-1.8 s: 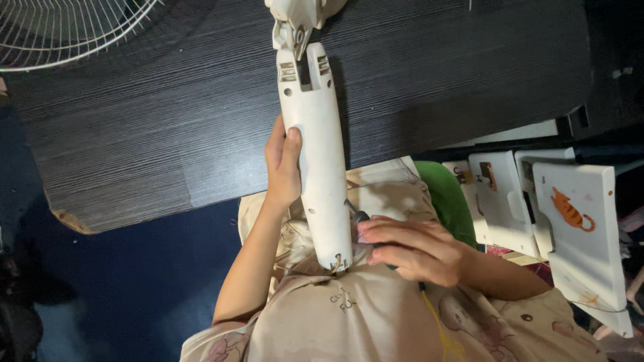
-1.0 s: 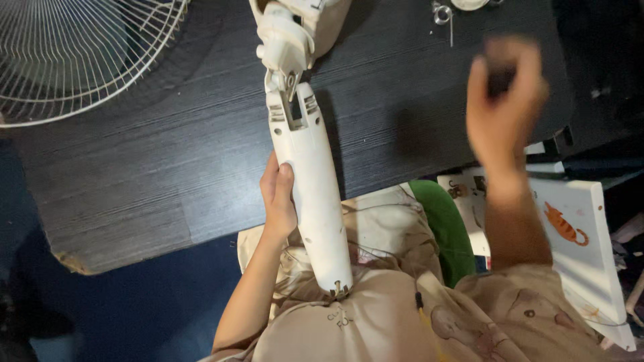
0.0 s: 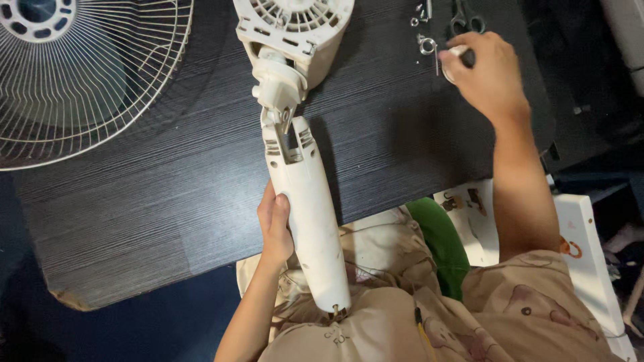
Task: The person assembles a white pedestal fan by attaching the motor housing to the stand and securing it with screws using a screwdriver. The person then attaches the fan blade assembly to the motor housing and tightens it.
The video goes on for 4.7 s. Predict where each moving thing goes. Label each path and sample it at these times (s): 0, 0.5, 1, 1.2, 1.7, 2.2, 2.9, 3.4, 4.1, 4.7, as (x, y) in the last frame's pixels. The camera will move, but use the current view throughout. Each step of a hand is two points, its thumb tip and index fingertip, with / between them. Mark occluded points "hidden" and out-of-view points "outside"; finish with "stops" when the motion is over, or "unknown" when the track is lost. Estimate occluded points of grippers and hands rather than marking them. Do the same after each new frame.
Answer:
black-handled screwdriver: (467, 58) (463, 54) (441, 25) (453, 13) (502, 10) (502, 19) (463, 41) (465, 39) (438, 17) (438, 4)
long silver bolt: (429, 9) (429, 9) (429, 9) (441, 0) outside stops
right hand: (448, 58)/(455, 46) (440, 58)/(452, 49) (432, 27)/(429, 10) (445, 17)/(441, 0) (484, 18)/(490, 1) (477, 29)/(490, 16) (444, 49)/(450, 43) (447, 42)/(454, 39) (428, 18)/(430, 13) (420, 17)/(426, 12)

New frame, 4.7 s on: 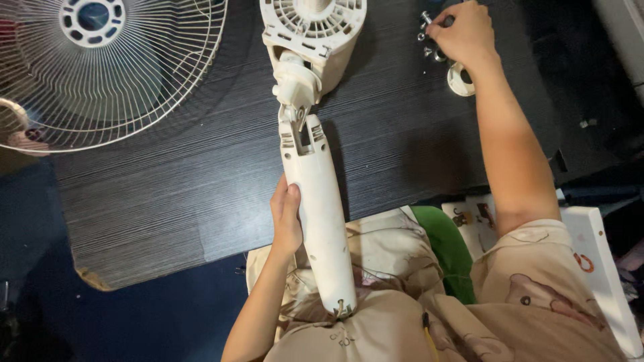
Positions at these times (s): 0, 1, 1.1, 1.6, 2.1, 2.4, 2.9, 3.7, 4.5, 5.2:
white fan stand column with blue button panel: (321, 211) (313, 186) (314, 187) (315, 187) (317, 189) stops
black-handled screwdriver: (447, 20) (370, 214) (355, 246) (328, 248) (370, 273) (355, 273) (321, 285) (332, 283) (326, 289) (320, 289)
small silver screw: hidden (336, 224) (321, 244) (303, 239) (312, 238) hidden hidden hidden hidden hidden
left hand: (293, 185)/(304, 165) (289, 163)/(296, 146) (289, 161)/(296, 144) (292, 162)/(297, 143) (294, 164)/(296, 143) (295, 164)/(297, 144) (293, 164)/(297, 144) (297, 168)/(296, 145) (296, 170)/(298, 148) (295, 171)/(301, 152)
right hand: (429, 32)/(435, 27) (348, 227)/(343, 219) (330, 250)/(325, 244) (310, 250)/(310, 239) (364, 279)/(384, 275) (342, 277)/(368, 275) (319, 313)/(309, 306) (339, 313)/(333, 315) (321, 325)/(311, 328) (313, 326)/(306, 325)

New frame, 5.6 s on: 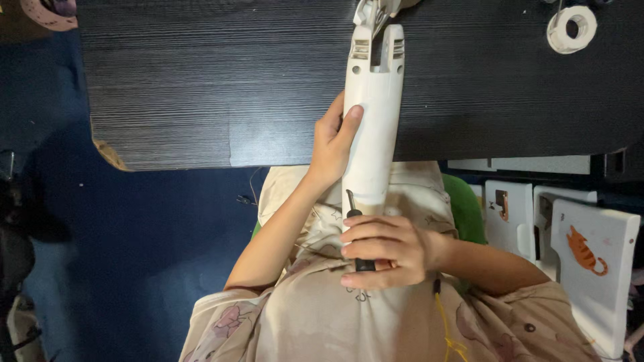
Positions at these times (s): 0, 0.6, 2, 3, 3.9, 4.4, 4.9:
white fan stand column with blue button panel: (370, 141) (372, 140) (377, 138) (388, 136) (369, 141) (204, 98) (228, 90)
white fan motor housing: (387, 5) (387, 5) (387, 5) (387, 5) (387, 5) (387, 5) outside
black-handled screwdriver: (360, 241) (365, 243) (359, 238) (369, 225) (444, 292) outside outside
left hand: (358, 107)/(366, 87) (358, 109)/(364, 89) (356, 113)/(361, 90) (352, 110)/(363, 94) (365, 133)/(352, 60) (273, 115)/(291, 43) (359, 116)/outside
right hand: (359, 271)/(342, 275) (342, 261)/(346, 271) (351, 257)/(343, 260) (363, 248)/(362, 237) (439, 310)/(474, 317) outside outside

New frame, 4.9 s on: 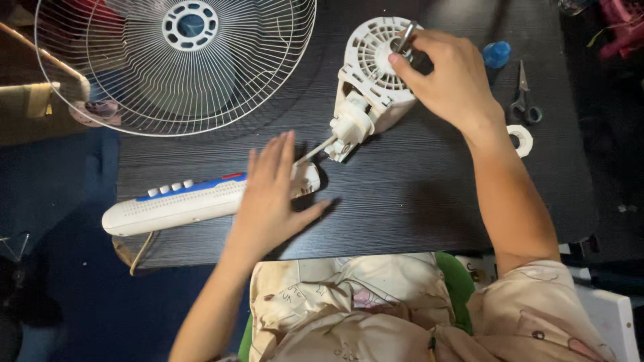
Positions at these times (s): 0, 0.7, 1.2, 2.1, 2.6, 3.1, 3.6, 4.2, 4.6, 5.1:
white fan stand column with blue button panel: (209, 199) (209, 199) (209, 199) (225, 235) (228, 231) (223, 238) (225, 234) (225, 235) (231, 233) (234, 225)
white fan motor housing: (380, 70) (389, 192) (391, 211) (384, 225) (381, 243) (378, 256) (381, 254) (381, 259) (379, 262) (378, 249)
black-handled screwdriver: (420, 62) (455, 184) (448, 212) (447, 210) (443, 215) (439, 226) (441, 226) (440, 228) (458, 216) (478, 199)
left hand: (329, 207)/(289, 133) (337, 194)/(334, 186) (337, 188)/(335, 187) (320, 264)/(353, 241) (319, 280)/(354, 254) (311, 291)/(347, 263) (319, 289)/(347, 257) (317, 295)/(345, 267) (319, 293)/(352, 257) (317, 282)/(351, 250)
right hand: (397, 60)/(405, 47) (428, 183)/(433, 151) (423, 220)/(426, 172) (433, 220)/(416, 179) (429, 220)/(411, 186) (419, 242)/(405, 199) (421, 240)/(407, 198) (418, 239)/(405, 200) (432, 210)/(432, 181) (497, 131)/(495, 142)

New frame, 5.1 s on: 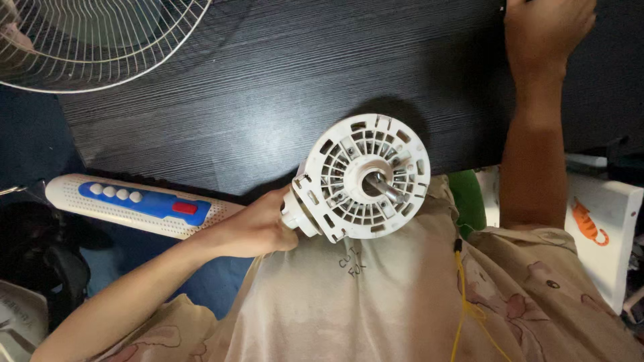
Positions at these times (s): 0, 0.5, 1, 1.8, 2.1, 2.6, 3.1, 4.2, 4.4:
white fan stand column with blue button panel: (161, 208) (160, 211) (155, 211) (155, 219) (154, 218) (154, 219) (153, 220) (144, 221) (144, 219)
white fan motor housing: (366, 177) (362, 177) (359, 178) (358, 182) (358, 182) (359, 182) (357, 175) (349, 166) (349, 168)
black-handled screwdriver: (490, 114) (521, 84) (552, 54) (444, 228) (438, 223) (427, 218) (432, 216) (415, 214) (412, 217)
left hand: (292, 236)/(329, 194) (289, 237)/(326, 193) (285, 238)/(323, 194) (287, 245)/(320, 199) (286, 246)/(318, 195) (287, 246)/(319, 195) (283, 243)/(321, 199) (280, 244)/(314, 201) (280, 245)/(312, 202)
right hand: outside/(530, 4) outside (513, 48)/(514, 56) (398, 222)/(394, 214) (392, 219)/(388, 203) (382, 214)/(387, 196) (385, 218)/(394, 203) (384, 229)/(384, 200) (390, 231)/(389, 204)

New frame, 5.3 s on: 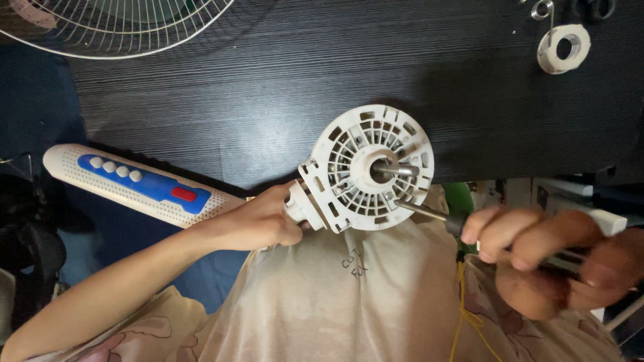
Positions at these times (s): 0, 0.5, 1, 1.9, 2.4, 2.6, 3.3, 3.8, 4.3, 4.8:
white fan motor housing: (370, 168) (370, 170) (372, 165) (371, 160) (365, 157) (366, 159) (366, 153) (365, 155) (366, 153) (365, 149)
black-handled screwdriver: (493, 239) (485, 234) (470, 245) (460, 234) (463, 232) (460, 232) (458, 235) (431, 230) (442, 233) (446, 231)
left hand: (294, 236)/(325, 204) (293, 235)/(328, 206) (293, 236)/(325, 212) (293, 235)/(326, 202) (294, 228)/(327, 201) (290, 227)/(325, 195) (298, 221)/(322, 199) (289, 219)/(322, 196) (285, 218)/(321, 192) (285, 214)/(318, 190)
right hand: (569, 286)/(590, 268) (501, 274)/(553, 264) (482, 281)/(508, 276) (495, 266)/(499, 249) (460, 299)/(467, 287) (469, 282)/(474, 273) (436, 294)/(455, 271) (430, 274)/(447, 252) (432, 273)/(452, 264) (440, 274)/(462, 271)

